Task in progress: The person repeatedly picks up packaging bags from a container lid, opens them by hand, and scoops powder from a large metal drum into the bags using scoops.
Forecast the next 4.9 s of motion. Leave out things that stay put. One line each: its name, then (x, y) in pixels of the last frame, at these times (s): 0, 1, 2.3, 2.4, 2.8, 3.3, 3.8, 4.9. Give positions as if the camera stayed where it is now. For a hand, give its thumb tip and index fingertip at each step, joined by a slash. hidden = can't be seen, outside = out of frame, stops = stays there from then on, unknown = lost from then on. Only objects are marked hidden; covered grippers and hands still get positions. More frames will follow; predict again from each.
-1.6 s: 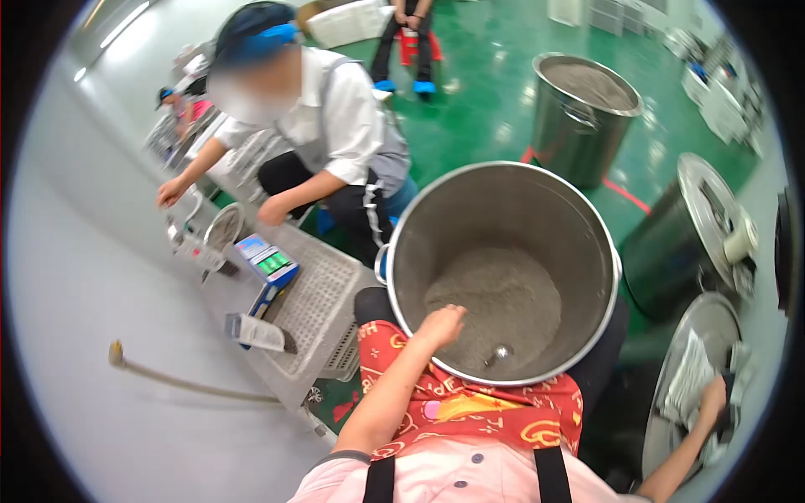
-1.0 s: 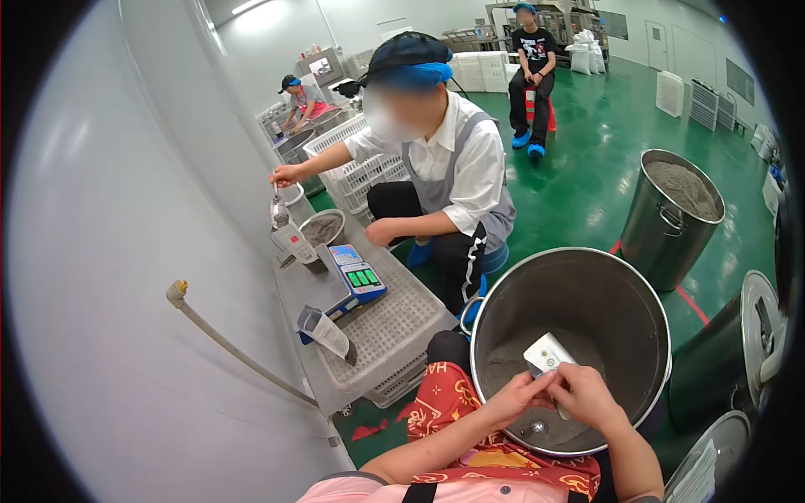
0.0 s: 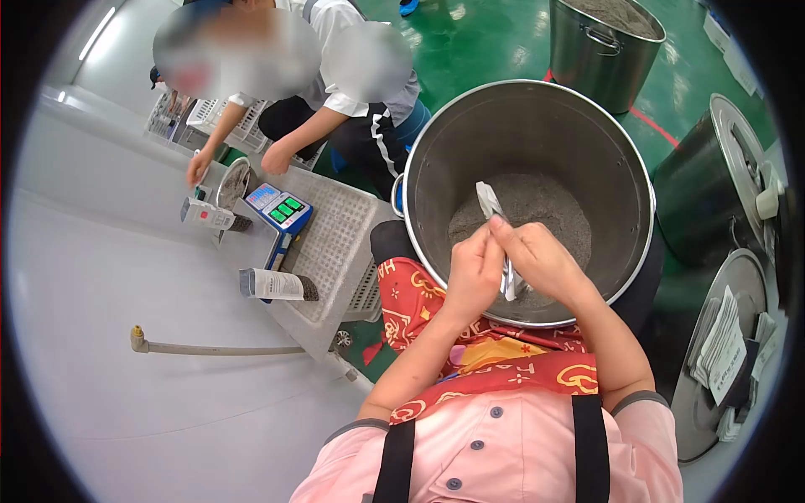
white and brown packaging pouch: (498, 233) (524, 222) (571, 196) (568, 201) (559, 310) (522, 254) (501, 189) (472, 144)
left hand: (498, 235)/(505, 244) (493, 236)/(512, 248) (590, 296)/(584, 295) (588, 308)/(579, 306) (506, 278)/(516, 264) (431, 226)/(437, 221) (388, 189)/(398, 173) (485, 170)/(479, 160)
right hand: (497, 224)/(511, 261) (519, 237)/(510, 266) (529, 237)/(535, 199) (530, 216)/(536, 177) (516, 317)/(505, 273) (636, 313)/(606, 271) (551, 198)/(553, 192) (516, 307)/(520, 305)

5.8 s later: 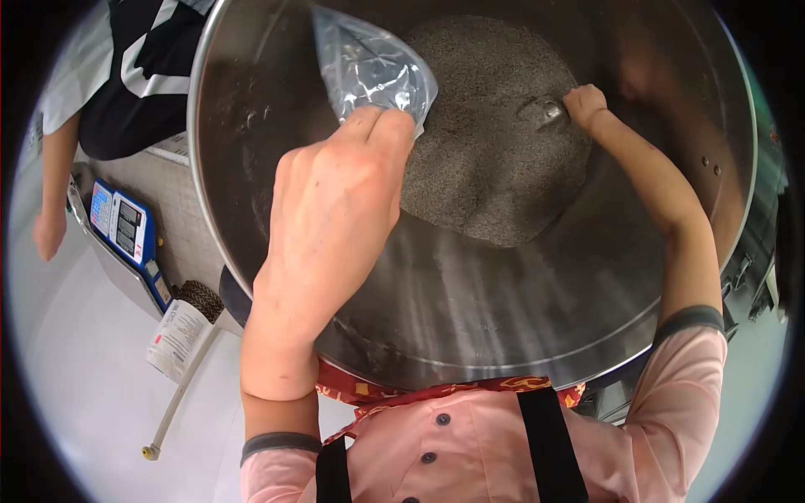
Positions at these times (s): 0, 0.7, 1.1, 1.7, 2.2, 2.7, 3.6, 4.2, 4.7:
white and brown packaging pouch: (375, 73) (389, 46) (408, 100) (482, 250) (487, 291) (470, 283) (467, 282) (435, 300) (445, 314)
metal scoop: (547, 113) (439, 182) (447, 238) (570, 269) (553, 281) (500, 344) (503, 405) (517, 275) (507, 251)
left hand: (399, 151)/(393, 139) (406, 96)/(389, 73) (406, 144)/(398, 136) (459, 273)/(455, 270) (474, 297)/(467, 288) (470, 301)/(464, 293) (453, 289)/(457, 282) (417, 321)/(416, 315) (408, 330)/(412, 328)
right hand: (572, 106)/(571, 107) (485, 161)/(482, 159) (502, 208)/(490, 190) (621, 275)/(621, 252) (621, 284)/(627, 262) (576, 322)/(580, 312) (597, 388)/(606, 375) (541, 282)/(547, 274) (527, 253)/(528, 245)

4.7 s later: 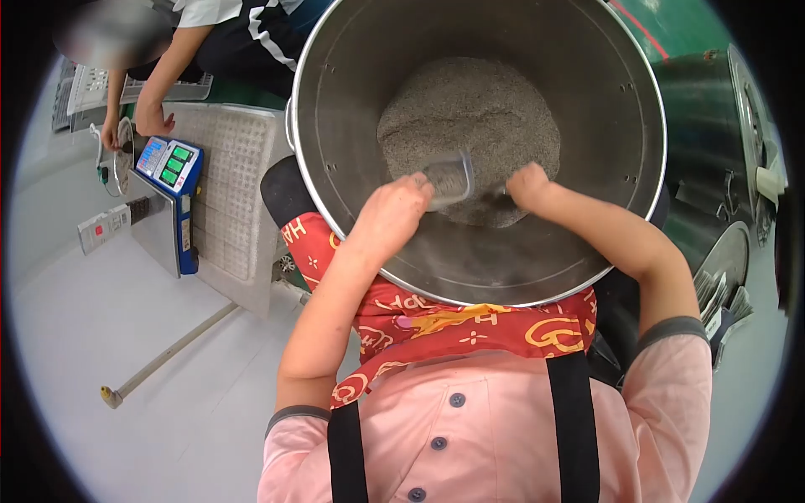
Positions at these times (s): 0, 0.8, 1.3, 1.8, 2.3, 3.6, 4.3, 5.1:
white and brown packaging pouch: (445, 181) (433, 143) (434, 150) (433, 150) (441, 176) (483, 229) (186, 247) (192, 249)
metal scoop: (501, 192) (517, 145) (489, 122) (515, 184) (506, 193) stops
left hand: (415, 201)/(418, 200) (411, 176)/(416, 174) (422, 174)/(421, 172) (417, 177)/(421, 175) (443, 217)/(450, 213) (439, 388)/(436, 386) (140, 312)/(139, 318) (317, 417)/(256, 334)
right hand: (519, 196)/(519, 193) (584, 163)/(598, 159) (562, 175)/(561, 175) (522, 199)/(529, 192) (519, 103)/(530, 74) (461, 236)/(467, 241) (482, 201)/(487, 194) (500, 171)/(492, 152)

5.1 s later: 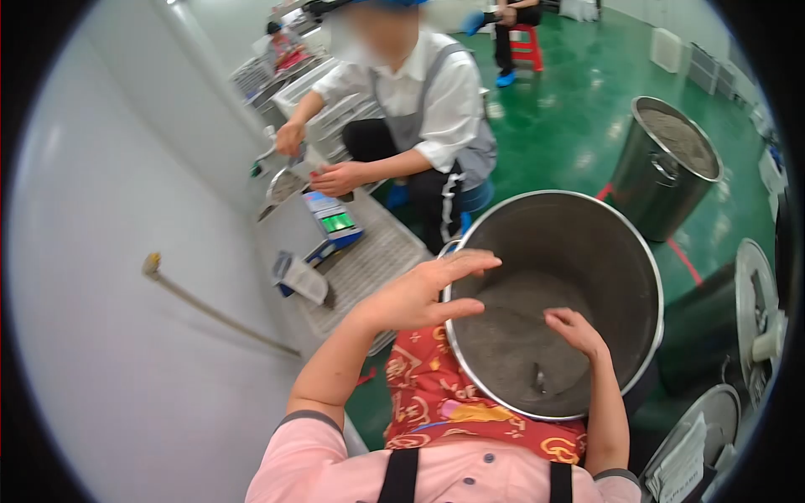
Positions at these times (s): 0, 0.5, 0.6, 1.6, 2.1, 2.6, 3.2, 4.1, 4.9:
white and brown packaging pouch: (683, 465) (683, 465) (683, 465) (690, 475) (683, 473) (710, 416) (735, 305) (536, 268) (535, 284)
left hand: (480, 312)/(498, 263) (499, 243)/(550, 252) (488, 255)/(533, 229) (507, 357)/(525, 333) (560, 332)/(564, 314) unknown
right hand: (549, 320)/(547, 315) (527, 299)/(533, 264) (557, 289)/(539, 288) (688, 472)/(693, 473) (672, 481)/(673, 486) unknown

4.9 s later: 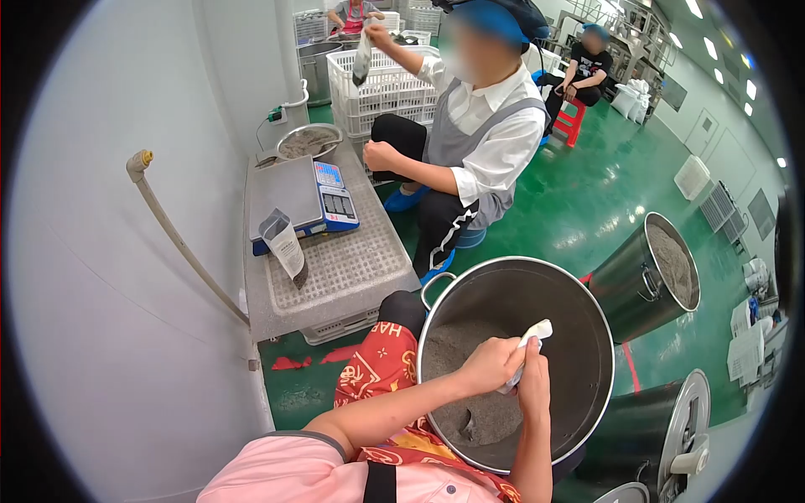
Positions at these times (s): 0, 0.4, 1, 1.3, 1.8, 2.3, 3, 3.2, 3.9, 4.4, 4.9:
white and brown packaging pouch: (530, 348) (544, 353) (555, 364) (561, 343) (544, 328) (574, 363) (545, 419) (544, 406) (520, 379) (495, 311) (504, 303)
left hand: (523, 348)/(522, 355) (525, 344)/(531, 357) (529, 344)/(537, 359) (524, 353)/(521, 347) (515, 348)/(508, 346) (543, 429)/(548, 424) (541, 378)/(540, 378) (520, 357)/(522, 356) (492, 389)/(505, 383) (483, 338)/(487, 332) (493, 317)/(492, 313)
right hand: (533, 340)/(510, 364) (542, 346)/(518, 364) (551, 356)/(534, 367) (533, 354)/(531, 362) (529, 373)/(534, 363) (581, 361)/(575, 344) (534, 425)/(526, 398) (563, 433)/(559, 409) (504, 399)/(509, 393) (512, 384)/(519, 382) (477, 429)/(479, 431)

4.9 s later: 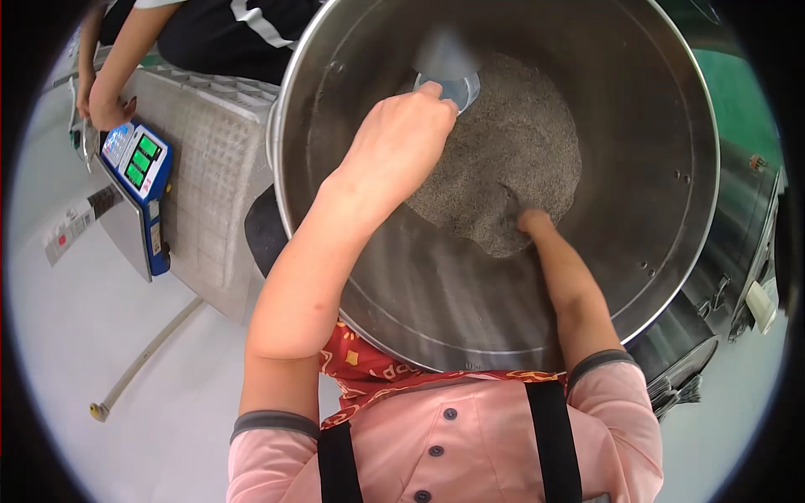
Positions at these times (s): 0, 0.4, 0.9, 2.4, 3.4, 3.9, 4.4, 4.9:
white and brown packaging pouch: (448, 82) (439, 63) (456, 52) (495, 201) (504, 179) (510, 168) (496, 157) (497, 161)
metal scoop: (512, 204) (512, 167) (436, 176) (550, 207) (631, 149) (491, 202) (565, 218) (623, 189)
left hand: (439, 129)/(432, 122) (431, 111)/(433, 99) (438, 102)/(443, 92) (483, 217)/(477, 212) (477, 197)/(475, 194) (470, 195)/(477, 193) (459, 184)/(466, 183) (463, 180)/(466, 179)
right hand: (520, 221)/(524, 217) (534, 171)/(535, 172) (465, 184)/(464, 180) (609, 208)/(616, 190) (677, 152)/(689, 151) (511, 192)/(511, 187) (614, 215)/(618, 200) (662, 215)/(663, 206)

